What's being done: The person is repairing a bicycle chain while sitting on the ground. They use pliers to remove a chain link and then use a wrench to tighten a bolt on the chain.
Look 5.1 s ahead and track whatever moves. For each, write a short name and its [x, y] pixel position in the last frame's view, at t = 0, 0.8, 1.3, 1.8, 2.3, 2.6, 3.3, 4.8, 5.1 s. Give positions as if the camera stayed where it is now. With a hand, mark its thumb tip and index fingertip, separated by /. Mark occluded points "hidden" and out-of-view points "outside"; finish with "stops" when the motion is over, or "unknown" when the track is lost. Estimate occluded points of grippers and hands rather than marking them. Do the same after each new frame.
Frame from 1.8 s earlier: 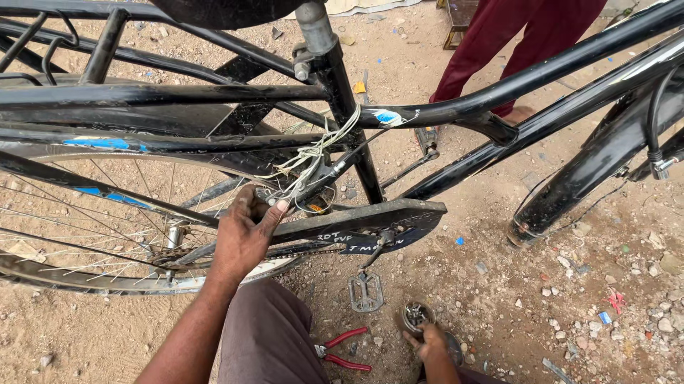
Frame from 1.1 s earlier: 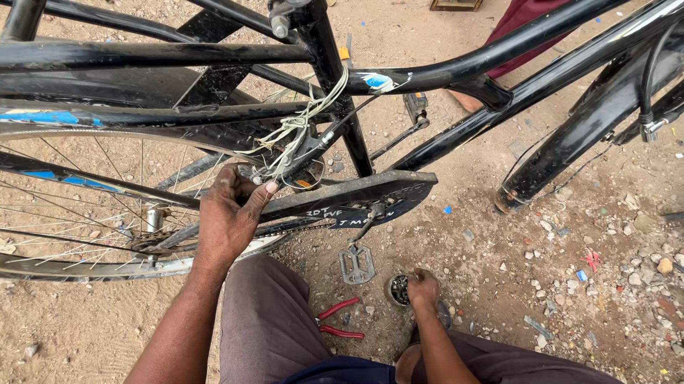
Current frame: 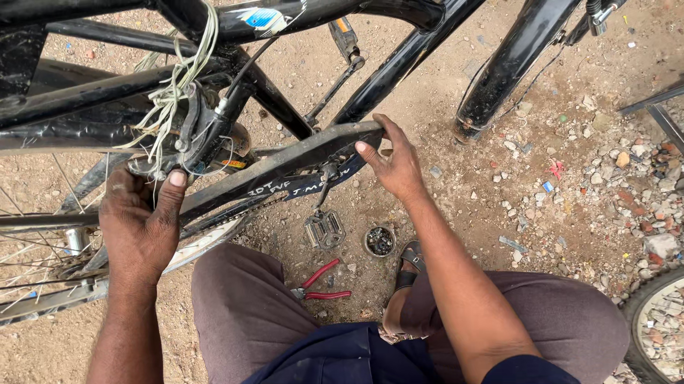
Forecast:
red-handled pliers: [316, 285] [316, 285] [301, 295] [304, 284] [205, 290] [172, 300] [154, 315] [438, 127] [430, 141]
left hand: [185, 174]/[154, 189] [164, 195]/[130, 180] [175, 198]/[155, 182] [200, 185]/[180, 188] [170, 243]/[162, 229] [186, 238]/[165, 223] [175, 231]/[182, 216] [315, 157]/[311, 131] [316, 158]/[310, 131]
right hand: [357, 149]/[378, 117] [355, 205]/[356, 202] [328, 308]/[305, 298] [322, 298]/[314, 288] [245, 290]/[241, 260] [228, 281]/[216, 267] [219, 277]/[190, 279] [401, 170]/[408, 160] [397, 184]/[401, 170]

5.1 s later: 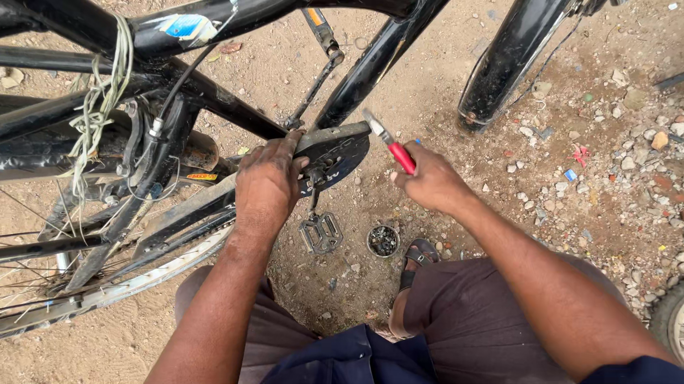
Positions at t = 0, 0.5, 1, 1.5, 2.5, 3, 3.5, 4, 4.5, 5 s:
red-handled pliers: [394, 148] [384, 164] [359, 180] [335, 176] [333, 168] [334, 189] [349, 186] [359, 184] [365, 182] hidden
black chain guard with white lettering: [262, 176] [270, 187] [281, 170] [313, 155] [360, 146] [361, 147] [350, 152] [309, 165] [289, 173] [261, 185]
left hand: [303, 159]/[295, 131] [305, 175]/[299, 151] [312, 181]/[285, 154] [313, 169]/[283, 148] [313, 171]/[279, 159] [327, 173]/[293, 152] [349, 155]/[334, 137] [353, 151]/[343, 128] [342, 152]/[337, 125] [334, 151]/[322, 127]
right hand: [396, 181]/[400, 165] [370, 155]/[367, 163] [333, 174]/[328, 182] [314, 168]/[316, 180] [322, 163]/[320, 169] [320, 186]/[315, 187] [331, 183]/[324, 180] [336, 181]/[333, 177] [342, 177]/[340, 171] [333, 172]/[327, 162]

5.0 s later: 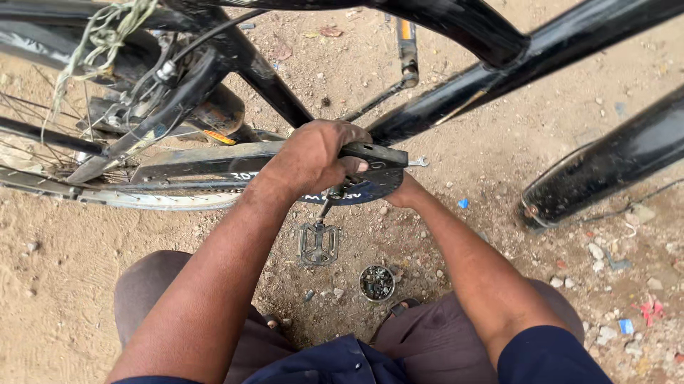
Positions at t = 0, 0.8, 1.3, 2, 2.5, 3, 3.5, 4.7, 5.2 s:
red-handled pliers: hidden hidden [462, 196] [440, 191] [485, 187] [454, 189] [435, 190] [431, 198] [419, 189]
black chain guard with white lettering: [273, 171] [263, 167] [263, 164] [262, 165] [260, 164] [261, 167] [262, 173] [258, 171] [251, 168]
left hand: [365, 171]/[365, 141] [369, 161]/[369, 133] [371, 173]/[373, 147] [367, 174]/[373, 148] [368, 171]/[372, 146] [363, 173]/[366, 143] [351, 182]/[359, 146] [352, 175]/[353, 141] [351, 174]/[354, 141]
right hand: [366, 188]/[366, 175] [376, 182]/[373, 177] [456, 194]/[467, 173] [445, 205]/[460, 166] [454, 192]/[483, 164] [431, 185]/[447, 196] [421, 194]/[434, 200] [419, 211]/[430, 213] [419, 204]/[429, 195]

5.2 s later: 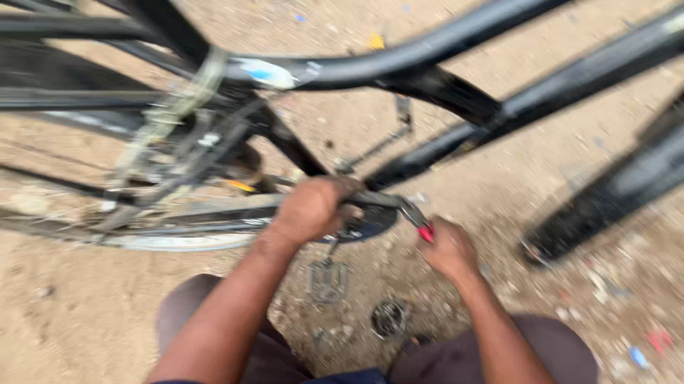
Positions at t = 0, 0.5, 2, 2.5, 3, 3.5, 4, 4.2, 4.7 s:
red-handled pliers: [422, 226] [408, 256] [413, 253] stops
small jar of nuts and bolts: [388, 318] hidden [365, 320] [368, 330] [376, 330] [374, 338] stops
black chain guard with white lettering: [267, 213] [280, 207] [277, 215] stops
left hand: [359, 215]/[361, 186] [366, 208]/[361, 186] [332, 283]/[365, 290] [343, 295]/[369, 295] [349, 300]/[369, 307] [352, 303]/[376, 316] [352, 303]/[373, 308] [349, 300]/[370, 310] [351, 300]/[371, 314]
right hand: [423, 240]/[431, 232] [411, 258]/[418, 230] [346, 362]/[371, 282] [346, 365]/[375, 297] [358, 374]/[385, 304] outside/[390, 308] [364, 378]/[392, 304] [362, 378]/[389, 302] outside/[388, 308]

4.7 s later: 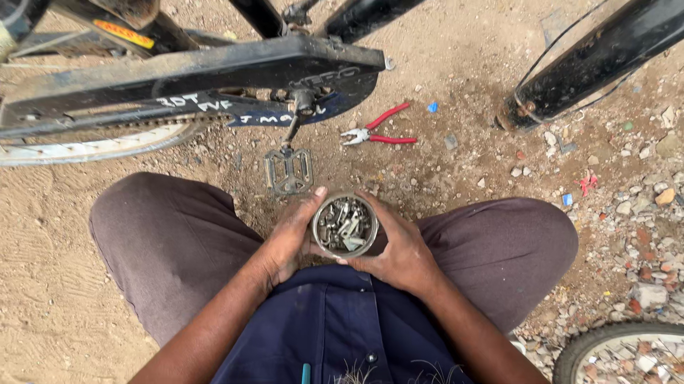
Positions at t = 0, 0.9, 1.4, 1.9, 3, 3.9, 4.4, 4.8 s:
small jar of nuts and bolts: [345, 225] [338, 219] [334, 226] [333, 216] [341, 219] stops
small metal bolt: hidden hidden [392, 184] [382, 183] [357, 192] stops
left hand: [320, 187]/[342, 198] [317, 186]/[337, 192] [326, 235]/[314, 198] [316, 217]/[326, 193] [356, 184]/[361, 165] [352, 186]/[360, 170] [350, 185]/[365, 175] [355, 185]/[368, 179]
right hand: [342, 266]/[361, 190] [347, 213]/[348, 189] [394, 191]/[397, 181] [383, 190]/[382, 175] [362, 196]/[359, 187] [358, 202]/[359, 194] stops

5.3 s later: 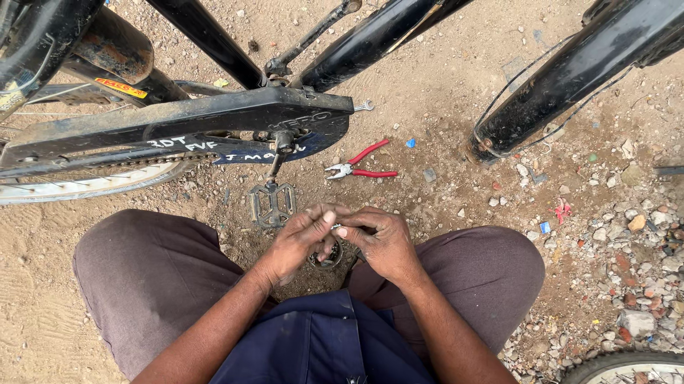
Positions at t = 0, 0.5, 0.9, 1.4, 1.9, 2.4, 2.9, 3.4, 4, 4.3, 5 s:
small metal bolt: [336, 226] [341, 215] [340, 213] [317, 89] [320, 88] [319, 85] hidden hidden hidden hidden hidden
left hand: [331, 215]/[347, 210] [313, 167]/[294, 150] [311, 114]/[299, 82] [314, 114]/[299, 86] [316, 111]/[303, 82] [315, 114]/[300, 78] [314, 113]/[295, 36] [313, 111]/[294, 37] [310, 113]/[295, 39] [305, 110]/[293, 36] [309, 112]/[294, 33]
right hand: [339, 232]/[338, 223] [341, 221]/[343, 212] [342, 219]/[343, 209] [322, 93]/[321, 79] [325, 91]/[322, 78] [323, 89]/[325, 78] [316, 84]/[324, 74] [319, 78]/[324, 78] [313, 76]/[332, 78] [316, 70]/[332, 78] [313, 75]/[330, 88]

